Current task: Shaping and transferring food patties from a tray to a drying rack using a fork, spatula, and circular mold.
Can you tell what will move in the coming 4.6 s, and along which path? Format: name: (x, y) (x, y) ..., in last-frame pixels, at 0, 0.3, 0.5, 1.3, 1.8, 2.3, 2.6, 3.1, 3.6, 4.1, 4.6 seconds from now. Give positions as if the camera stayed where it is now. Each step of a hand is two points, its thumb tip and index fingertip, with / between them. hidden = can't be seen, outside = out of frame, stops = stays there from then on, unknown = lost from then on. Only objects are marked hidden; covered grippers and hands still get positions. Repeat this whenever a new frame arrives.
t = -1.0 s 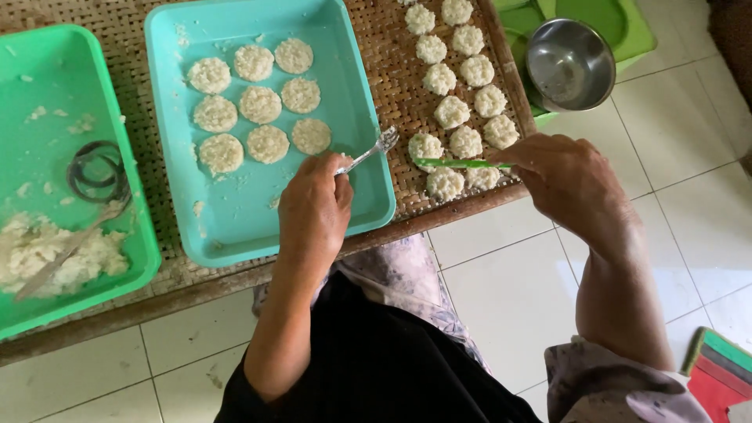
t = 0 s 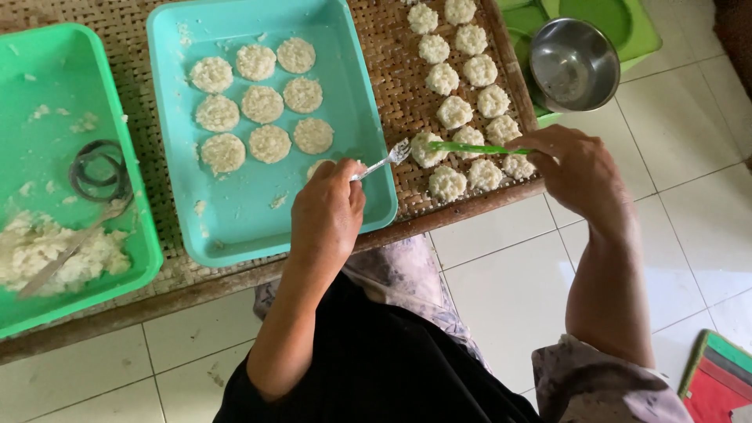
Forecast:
metal fork: (376, 166) (375, 165) (372, 166) (371, 166) (374, 167) (374, 169) (375, 166) (372, 170) (372, 171) (370, 170) (315, 170)
green plastic spatula: (479, 148) (469, 138) (469, 124) (489, 158) (488, 143) (480, 156) (487, 152) (492, 160) (481, 162) (494, 158) (498, 152)
left hand: (354, 186)/(358, 172) (352, 187)/(358, 172) (348, 188)/(352, 172) (349, 189)/(352, 175) (351, 190)/(357, 175) (351, 190)/(358, 174) (352, 190)/(358, 174) (350, 191)/(355, 176) (350, 192)/(355, 177) (349, 195)/(352, 178) (295, 203)/(295, 181)
right hand: (527, 148)/(512, 143) (511, 143)/(494, 134) (511, 123)/(498, 122) (541, 158)/(522, 153) (534, 158)/(517, 144) (529, 166)/(513, 152) (528, 172)/(514, 159) (534, 182)/(517, 167) (530, 181)/(511, 167) (541, 178)/(524, 165) (546, 171)/(530, 157)

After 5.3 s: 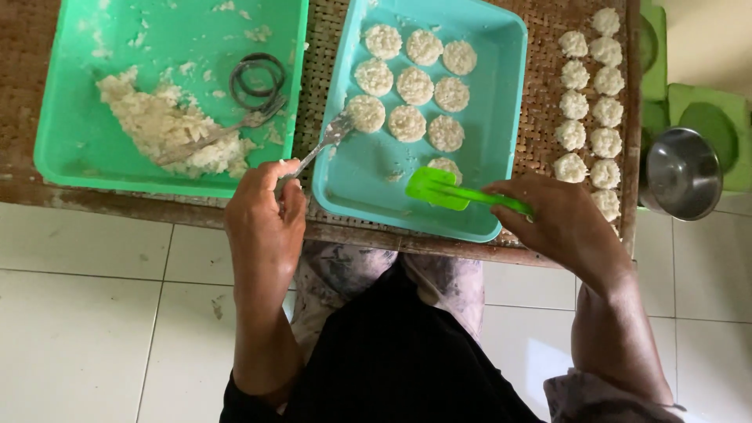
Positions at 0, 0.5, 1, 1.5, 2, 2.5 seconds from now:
metal fork: (313, 154) (298, 156) stops
green plastic spatula: (466, 194) (411, 160) (394, 155) (395, 157) (399, 157) (407, 109)
left hand: (293, 187)/(295, 167) (278, 187)/(283, 167) (279, 189)/(282, 171) (275, 192)/(278, 172) (277, 191)/(278, 172) (282, 197)/(277, 175)
right hand: (497, 214)/(491, 191) (441, 175)/(433, 159) (424, 166)/(415, 149) (431, 163)/(420, 147) (434, 164)/(427, 148) (448, 120)/(440, 115)

